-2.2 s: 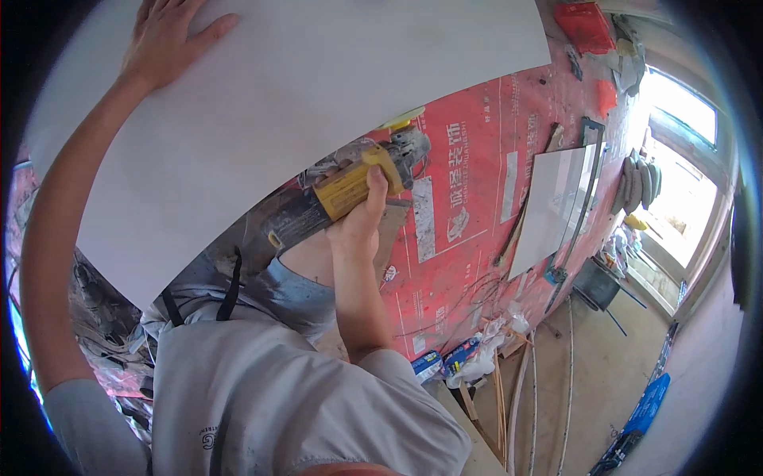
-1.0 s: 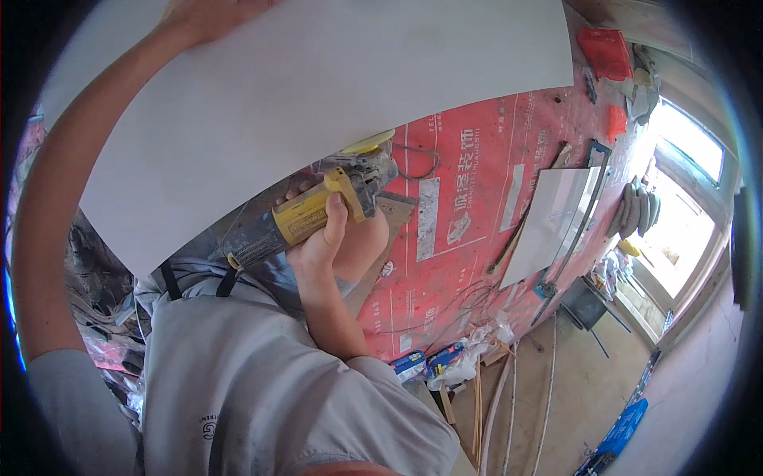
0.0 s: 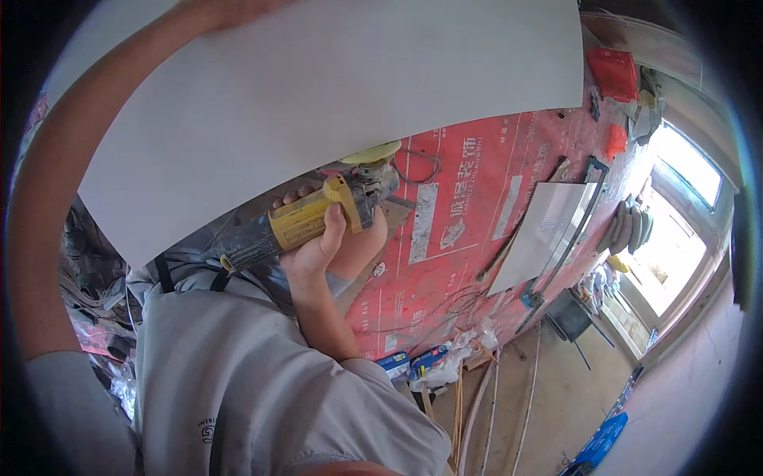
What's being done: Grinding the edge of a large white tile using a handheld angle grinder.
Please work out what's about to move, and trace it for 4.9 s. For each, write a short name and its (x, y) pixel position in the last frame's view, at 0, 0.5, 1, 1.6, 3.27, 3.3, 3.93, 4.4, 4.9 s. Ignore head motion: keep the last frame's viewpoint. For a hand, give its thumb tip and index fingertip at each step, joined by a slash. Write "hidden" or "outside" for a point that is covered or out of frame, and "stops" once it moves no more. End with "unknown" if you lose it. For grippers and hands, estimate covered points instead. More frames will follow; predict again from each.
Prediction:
yellow and black angle grinder: (306, 218) (319, 211) (309, 217) (366, 184) (414, 198) (414, 200) (402, 197) (398, 205) (397, 207)
large white tile: (280, 95) (280, 95) (280, 95) (280, 95) (308, 26) (314, 25) (341, 10) (349, 12) (335, 32)
right hand: (339, 207)/(316, 187) (356, 199)/(331, 179) (346, 203)/(325, 183) (395, 181)/(375, 166) (445, 205)/(439, 190) (445, 205)/(439, 190) (437, 198)/(429, 186) (433, 204)/(431, 192) (370, 205)/(401, 201)

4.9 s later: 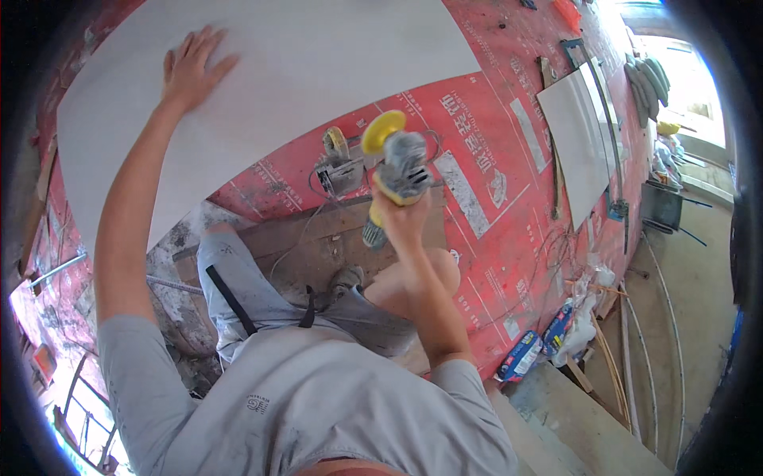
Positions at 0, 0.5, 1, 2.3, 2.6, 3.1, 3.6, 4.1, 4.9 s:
yellow and black angle grinder: (396, 176) (382, 164) (336, 195) (327, 187) (329, 186) (316, 193) (325, 188) (348, 169) (359, 164)
large white tile: (238, 89) (284, 64) stops
left hand: (230, 64)/(219, 33) (234, 48)/(224, 18) stops
right hand: (372, 188)/(398, 169) (363, 181)/(391, 162) (339, 189)/(349, 176) (341, 181)/(332, 171) (339, 181)/(335, 171) (330, 184)/(332, 173) (335, 179)/(336, 168) (362, 159)/(365, 151) (375, 148)/(379, 140)

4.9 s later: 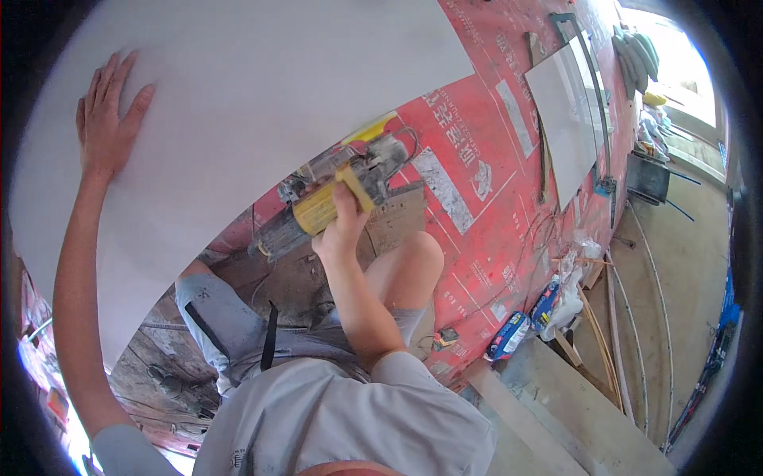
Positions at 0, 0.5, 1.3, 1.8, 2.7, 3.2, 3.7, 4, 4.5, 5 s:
yellow and black angle grinder: (327, 201) (353, 178) (367, 164) (352, 177) (316, 212) (321, 205) (335, 183) (327, 189) (347, 169) (351, 178)
right hand: (343, 180)/(347, 166) (365, 167)/(368, 153) (387, 152)/(381, 145) (368, 163)/(369, 152) (327, 190)/(339, 176) (333, 189)/(344, 176) (344, 173)/(356, 161) (330, 170)/(349, 155) (352, 157)/(359, 146) (364, 166)/(367, 156)

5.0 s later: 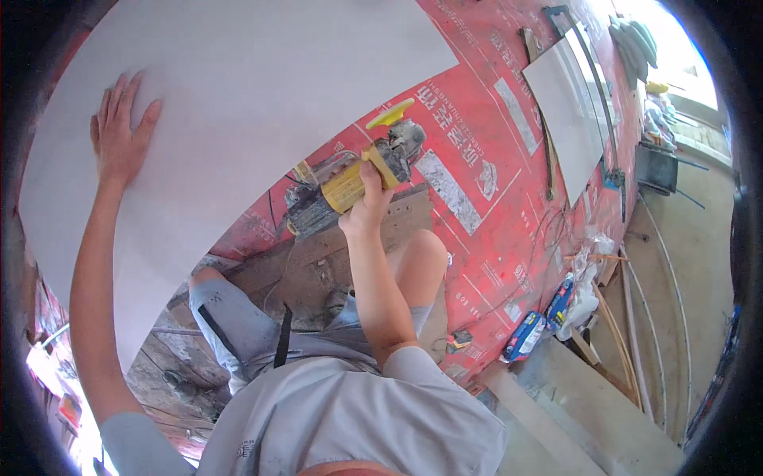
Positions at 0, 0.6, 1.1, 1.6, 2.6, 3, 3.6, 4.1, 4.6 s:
yellow and black angle grinder: (352, 182) (327, 204) (320, 209) (325, 198) (331, 183) (338, 180) (354, 171) (301, 224) (335, 188)
right hand: (363, 169)/(366, 159) (336, 190)/(342, 174) (326, 202)/(335, 185) (336, 190)/(338, 173) (330, 178)/(341, 163) (350, 157)/(358, 146) (370, 155)/(369, 145) (303, 217)/(315, 195) (339, 177)/(344, 164)

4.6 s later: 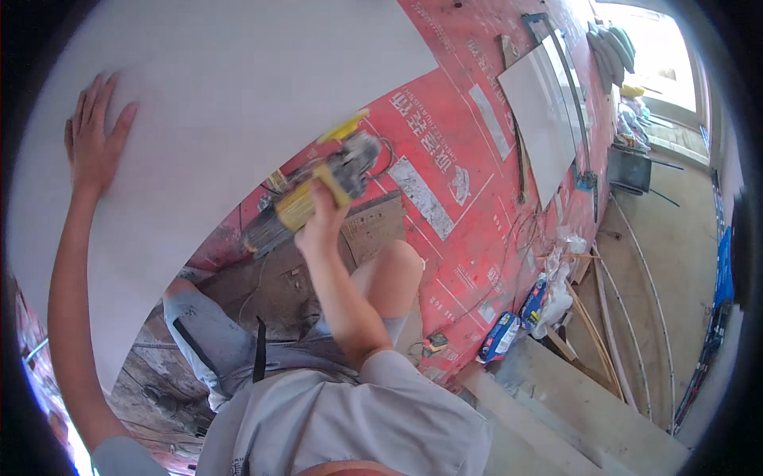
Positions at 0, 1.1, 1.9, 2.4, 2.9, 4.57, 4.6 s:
yellow and black angle grinder: (309, 198) (379, 149) (375, 159) (385, 147) (410, 167) (423, 141) (428, 139)
left hand: (127, 109)/(112, 77) (121, 120)/(108, 86) (116, 125)/(105, 89) (117, 125)/(105, 88) (118, 119)/(105, 85) (225, 83)/(235, 34) (223, 84)/(234, 35)
right hand: (313, 186)/(318, 173) (404, 133)/(388, 128) (403, 138)/(386, 132) (412, 128)/(397, 123) (430, 152)/(426, 146) (408, 161)/(432, 139) (413, 157)/(435, 136)

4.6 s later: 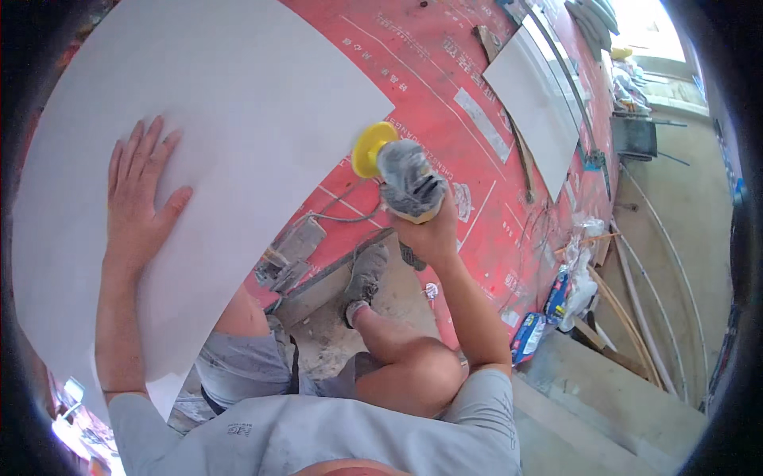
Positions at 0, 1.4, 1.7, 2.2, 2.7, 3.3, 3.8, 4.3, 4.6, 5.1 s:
yellow and black angle grinder: (405, 187) (425, 170) (468, 206) (365, 257) (356, 242) (365, 224) (372, 211) (380, 202) (384, 198) (389, 192)
right hand: (392, 211)/(413, 181) (410, 191)/(425, 167) (471, 185)/(462, 176) (400, 213)/(358, 215) (391, 198)/(350, 200) (398, 177)/(362, 181) (405, 169)/(369, 174) (412, 162)/(375, 167) (414, 158)/(378, 163) (420, 151)/(385, 155)

